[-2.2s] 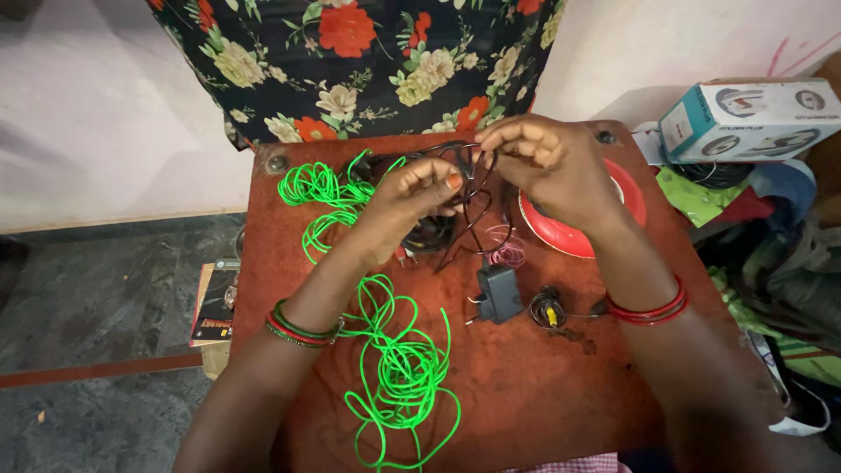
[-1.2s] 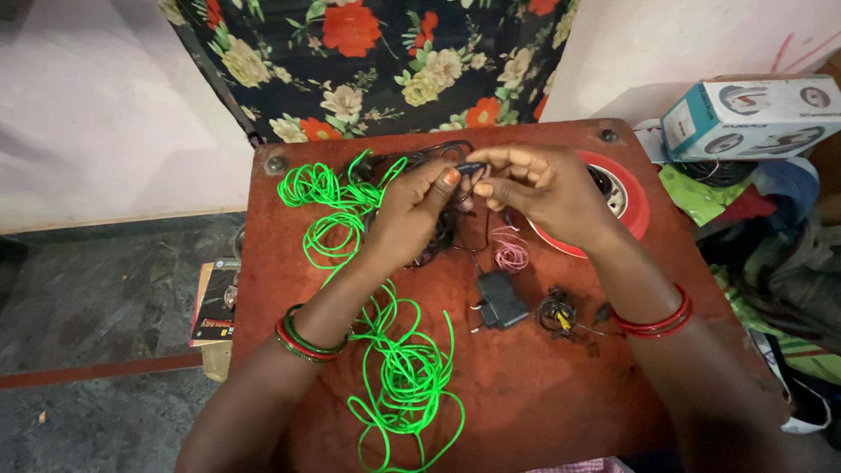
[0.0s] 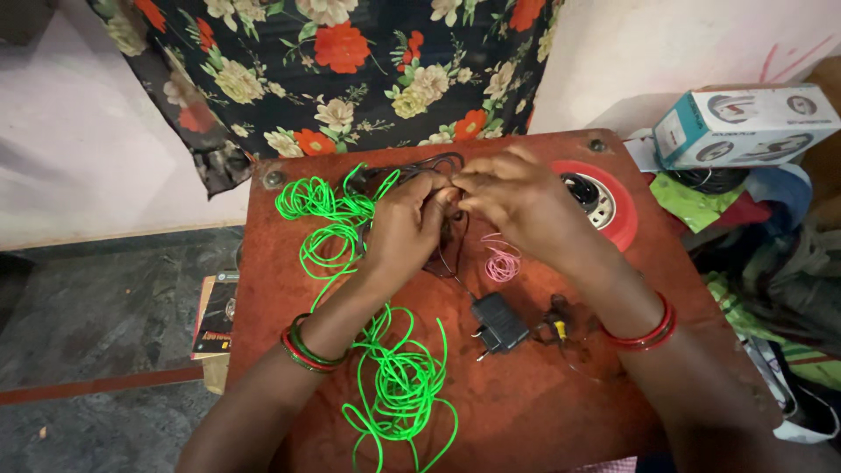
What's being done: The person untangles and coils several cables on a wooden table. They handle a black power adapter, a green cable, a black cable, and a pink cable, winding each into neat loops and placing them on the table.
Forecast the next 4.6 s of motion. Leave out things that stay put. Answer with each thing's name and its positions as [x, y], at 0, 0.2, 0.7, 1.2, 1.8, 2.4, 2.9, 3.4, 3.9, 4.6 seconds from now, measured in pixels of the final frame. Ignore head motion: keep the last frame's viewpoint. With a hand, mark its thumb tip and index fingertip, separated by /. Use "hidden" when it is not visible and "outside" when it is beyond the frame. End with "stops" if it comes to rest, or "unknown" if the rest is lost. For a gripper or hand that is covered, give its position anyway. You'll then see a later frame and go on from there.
left hand: [448, 191]/[448, 188] [451, 193]/[451, 190] [446, 193]/[450, 193] [444, 206]/[450, 202] [441, 211]/[445, 210] [451, 228]/[453, 225] [443, 210]/[451, 210] [447, 215]/[450, 208] [444, 217]/[448, 208] [439, 208]/[441, 198]
right hand: [465, 207]/[459, 179] [464, 208]/[459, 180] [470, 196]/[462, 183] [463, 200]/[455, 187] [461, 194]/[457, 192] [460, 239]/[470, 234] [459, 207]/[450, 199] [461, 202]/[452, 190] [459, 205]/[451, 192] [464, 207]/[460, 196]

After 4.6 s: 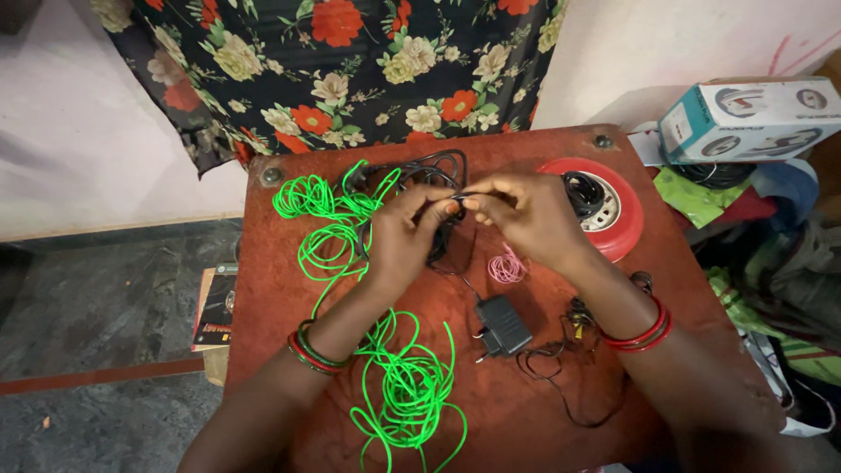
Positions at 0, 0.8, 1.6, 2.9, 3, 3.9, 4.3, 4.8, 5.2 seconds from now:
left hand: [448, 205]/[450, 194] [451, 201]/[456, 198] [460, 202]/[466, 198] [449, 202]/[452, 191] [448, 205]/[450, 187] [451, 203]/[459, 190] [448, 194]/[454, 184] [446, 190]/[447, 189] [437, 186]/[440, 185]

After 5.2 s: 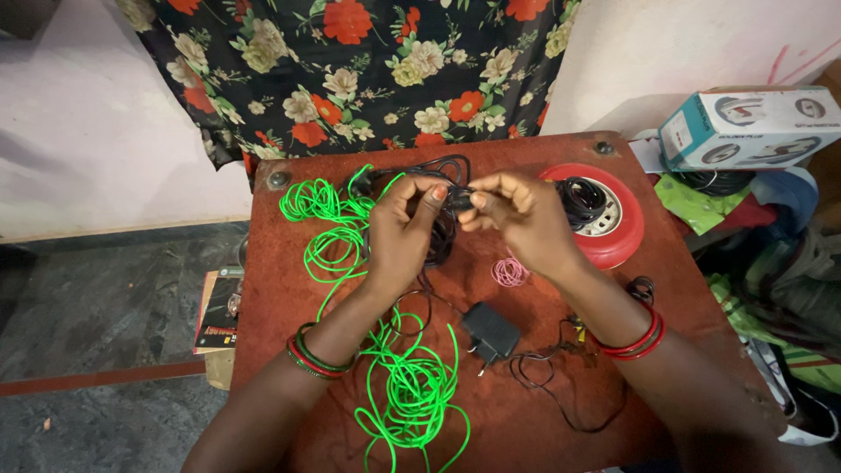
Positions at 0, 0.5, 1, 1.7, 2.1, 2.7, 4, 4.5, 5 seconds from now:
left hand: [441, 189]/[444, 189] [451, 199]/[452, 187] [448, 214]/[457, 204] [456, 205]/[463, 196] [454, 208]/[458, 193] [441, 215]/[452, 188] [461, 204]/[459, 193] [465, 206]/[471, 199] [451, 201]/[456, 195]
right hand: [477, 198]/[467, 191] [469, 206]/[467, 200] [477, 213]/[466, 204] [491, 186]/[484, 186] [486, 197]/[476, 185] [478, 209]/[473, 204] [478, 210]/[475, 192] [494, 189]/[491, 187] [478, 202]/[473, 182]

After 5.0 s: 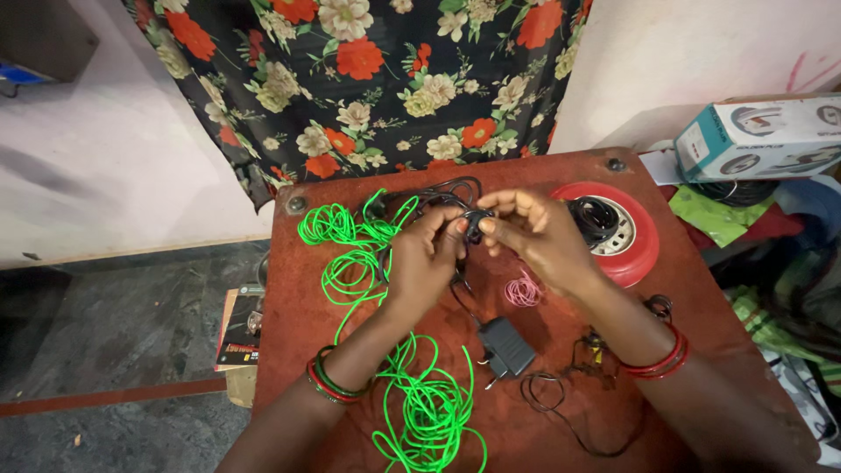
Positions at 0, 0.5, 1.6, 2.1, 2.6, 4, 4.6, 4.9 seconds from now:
right hand: [488, 225]/[482, 206] [493, 222]/[492, 216] [483, 237]/[480, 215] [500, 210]/[493, 205] [489, 230]/[485, 217] [491, 206]/[487, 202] [497, 215]/[492, 207] [497, 208]/[491, 206]

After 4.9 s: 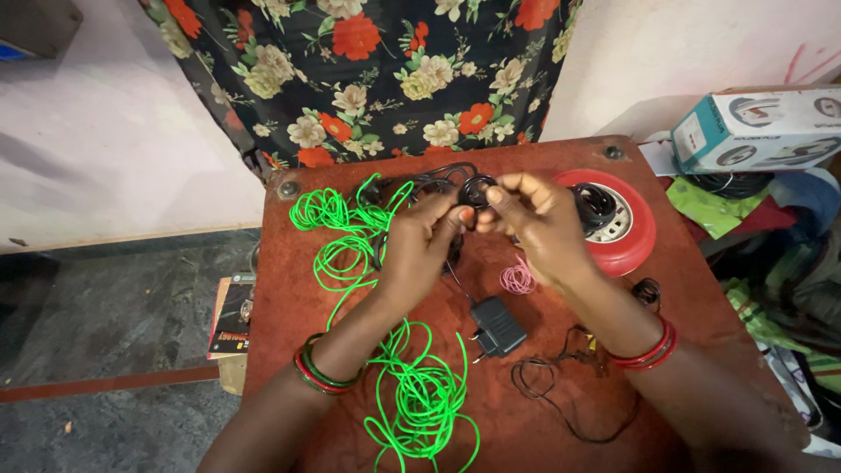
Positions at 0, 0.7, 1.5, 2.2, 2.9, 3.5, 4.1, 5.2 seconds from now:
left hand: [466, 212]/[470, 192] [462, 218]/[467, 203] [453, 205]/[454, 195] [448, 201]/[455, 181] [453, 200]/[456, 197] [453, 201]/[452, 199] stops
right hand: [493, 195]/[486, 193] [490, 200]/[487, 190] [486, 210]/[483, 201] [473, 208]/[468, 205] [481, 203]/[471, 201] [482, 200]/[476, 199] [472, 209]/[470, 198] [469, 212]/[462, 211]

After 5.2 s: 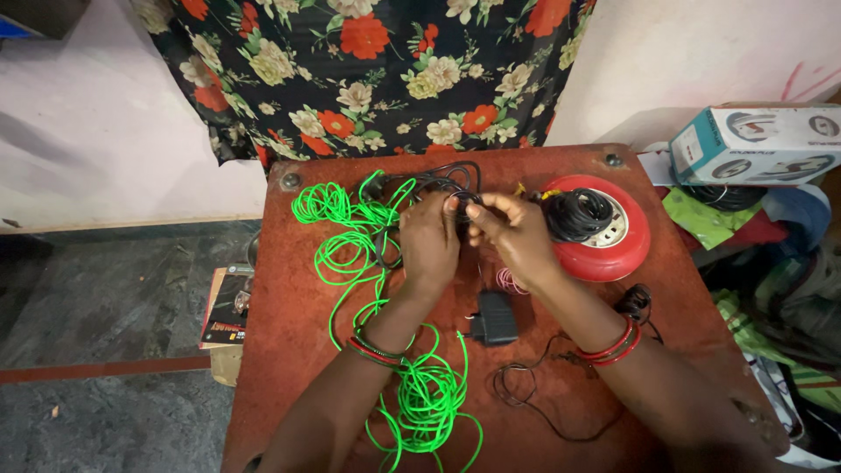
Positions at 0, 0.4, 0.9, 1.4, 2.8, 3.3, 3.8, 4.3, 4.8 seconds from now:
black power adapter with cord: [495, 318] [498, 317] [495, 317] [497, 317] [501, 326] [502, 329] [499, 330] [487, 317] [477, 306]
right hand: [474, 211]/[467, 209] [485, 197]/[476, 197] [476, 206]/[471, 198] [475, 208]/[468, 200] [474, 211]/[474, 194] [485, 201]/[476, 199] [478, 201]/[476, 195] [474, 205]/[472, 193] [472, 207]/[469, 197]

